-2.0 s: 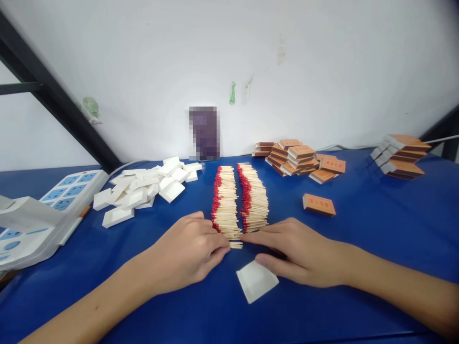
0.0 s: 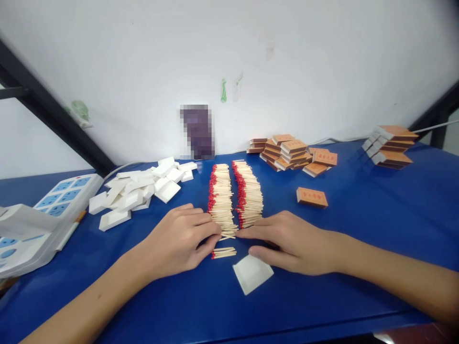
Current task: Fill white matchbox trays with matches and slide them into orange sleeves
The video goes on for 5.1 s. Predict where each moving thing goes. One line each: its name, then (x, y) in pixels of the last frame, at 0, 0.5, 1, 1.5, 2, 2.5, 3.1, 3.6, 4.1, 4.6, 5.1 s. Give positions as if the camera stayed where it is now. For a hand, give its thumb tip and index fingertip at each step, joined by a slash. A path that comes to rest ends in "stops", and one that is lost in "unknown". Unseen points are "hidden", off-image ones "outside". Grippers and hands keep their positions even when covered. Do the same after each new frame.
right hand: (252, 253)/(240, 248) (251, 252)/(234, 242) (252, 252)/(237, 245) (251, 252)/(235, 245) (253, 256)/(235, 246) (251, 264)/(232, 247) (251, 276)/(229, 249) (253, 260)/(232, 246) (252, 252)/(231, 239) (252, 249)/(230, 235) (252, 249)/(232, 240)

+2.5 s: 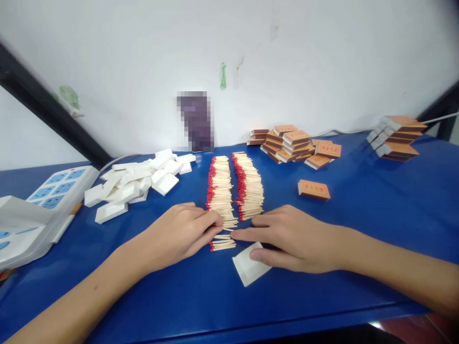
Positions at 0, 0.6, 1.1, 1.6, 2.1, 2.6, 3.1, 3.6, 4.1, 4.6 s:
left hand: (222, 228)/(217, 231) (221, 228)/(219, 230) (220, 229)/(221, 230) (221, 231)/(219, 231) (219, 230)/(221, 230) (220, 231)/(223, 230) (221, 232)/(222, 233) (223, 239)/(219, 238) (220, 246)/(215, 246) (226, 240)/(221, 242)
right hand: (251, 256)/(231, 240) (251, 268)/(229, 241) (253, 253)/(231, 239) (252, 245)/(230, 232) (252, 241)/(229, 228) (252, 241)/(231, 233) (251, 242)/(232, 234) (253, 243)/(234, 237) (252, 245)/(231, 235) (250, 237)/(239, 240)

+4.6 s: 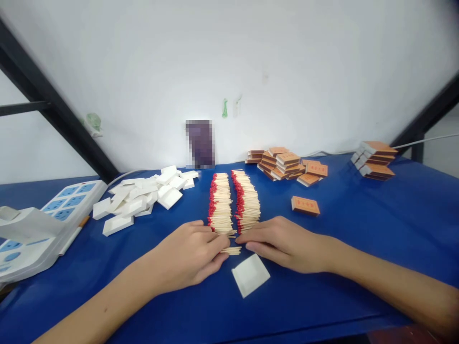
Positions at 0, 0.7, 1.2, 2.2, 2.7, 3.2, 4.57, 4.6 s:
bunch of red-tipped matches: (230, 250) (236, 243) (238, 244) (239, 245) (238, 246) (238, 245) (251, 280) (251, 280)
left hand: (227, 252)/(222, 254) (234, 246)/(231, 245) (236, 245)/(229, 249) (233, 249)/(227, 250) (234, 248)/(228, 250) (233, 250)/(224, 250) (249, 291)/(247, 272) (249, 291)/(247, 272)
right hand: (249, 248)/(238, 253) (248, 245)/(260, 255) (247, 249)/(255, 255) (251, 246)/(253, 252) (249, 249)/(251, 253) (251, 247)/(254, 251) (267, 282)/(259, 275) (266, 282)/(258, 275)

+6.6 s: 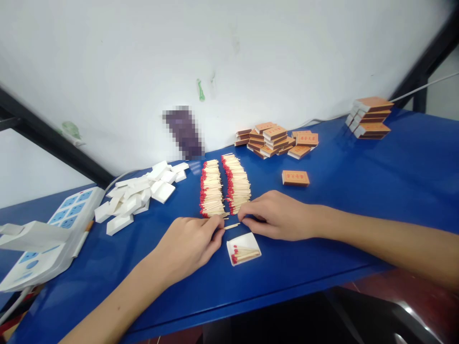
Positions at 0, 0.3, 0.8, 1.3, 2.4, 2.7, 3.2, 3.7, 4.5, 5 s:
white matchbox tray: (244, 248) (244, 248) (244, 248) (244, 248) (244, 248) (244, 248) (243, 249) (244, 239) (244, 238) (244, 236)
bunch of red-tipped matches: (245, 254) (245, 254) (245, 254) (245, 254) (245, 254) (245, 254) (244, 253) (244, 245) (244, 243) (244, 241)
single red-tipped match: (232, 226) (231, 224) (230, 223) (229, 224) (243, 248) hidden hidden hidden hidden hidden
left hand: (220, 230)/(219, 231) (218, 228)/(215, 230) (218, 227)/(216, 229) (218, 227)/(216, 228) (232, 251)/(230, 253) (228, 247)/(226, 245) (231, 270)/(229, 248) (232, 249)/(232, 234) (232, 247)/(232, 231) (214, 223)/(219, 218)
right hand: (247, 223)/(250, 229) (248, 223)/(253, 230) (251, 222)/(243, 228) (253, 226)/(247, 233) (254, 217)/(236, 220) (256, 219)/(241, 223) (256, 274)/(249, 252) (252, 259)/(246, 249) (249, 253)/(240, 246) (250, 238)/(243, 236)

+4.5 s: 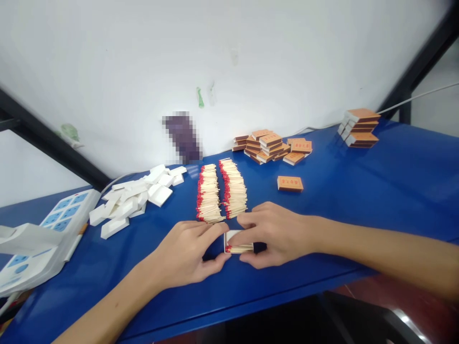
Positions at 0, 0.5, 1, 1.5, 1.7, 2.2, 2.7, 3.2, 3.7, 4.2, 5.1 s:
white matchbox tray: (240, 242) (240, 240) (240, 240) (241, 240) (241, 239) (241, 239) (240, 232) (244, 242) (244, 240) (244, 242) (241, 239)
bunch of red-tipped matches: (240, 247) (240, 246) (240, 245) (242, 244) (242, 243) (242, 242) (240, 235) (245, 241) (246, 238) (245, 241) (240, 244)
small bunch of red-tipped matches: hidden (217, 222) (218, 225) (214, 232) stops
left hand: (227, 251)/(228, 235) (210, 227)/(215, 222) (215, 230)/(217, 226) (215, 233)/(212, 234) (214, 232)/(216, 227) (214, 232)/(212, 234) (213, 235)/(211, 235) (212, 236)/(212, 241) (211, 239)/(212, 241) stops
right hand: (244, 258)/(235, 250) (245, 242)/(239, 241) (245, 250)/(231, 240) (249, 251)/(229, 240) (249, 250)/(230, 240) (249, 249)/(232, 241) (244, 241)/(231, 233) (252, 248)/(233, 240) (253, 250)/(260, 235) (249, 254)/(249, 241) (242, 263)/(221, 225)

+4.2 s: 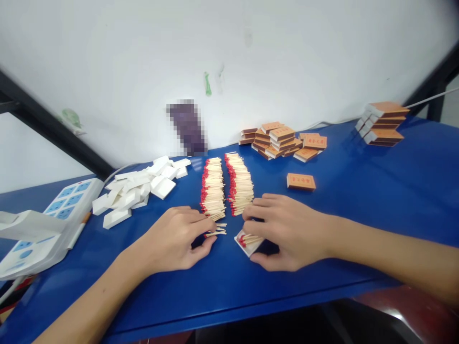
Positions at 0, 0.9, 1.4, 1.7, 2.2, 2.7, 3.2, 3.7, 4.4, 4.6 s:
white matchbox tray: (249, 241) (246, 240) (251, 252) (256, 244) stops
bunch of red-tipped matches: (250, 240) (246, 244) (251, 255) (255, 249) stops
right hand: (254, 255)/(255, 241) (247, 265)/(226, 223) (253, 259)/(239, 244) (255, 259)/(231, 233) (256, 262)/(230, 234) (256, 259)/(230, 232) (256, 260)/(231, 233) (255, 259)/(231, 233) (255, 260)/(228, 234) (254, 260)/(227, 235)

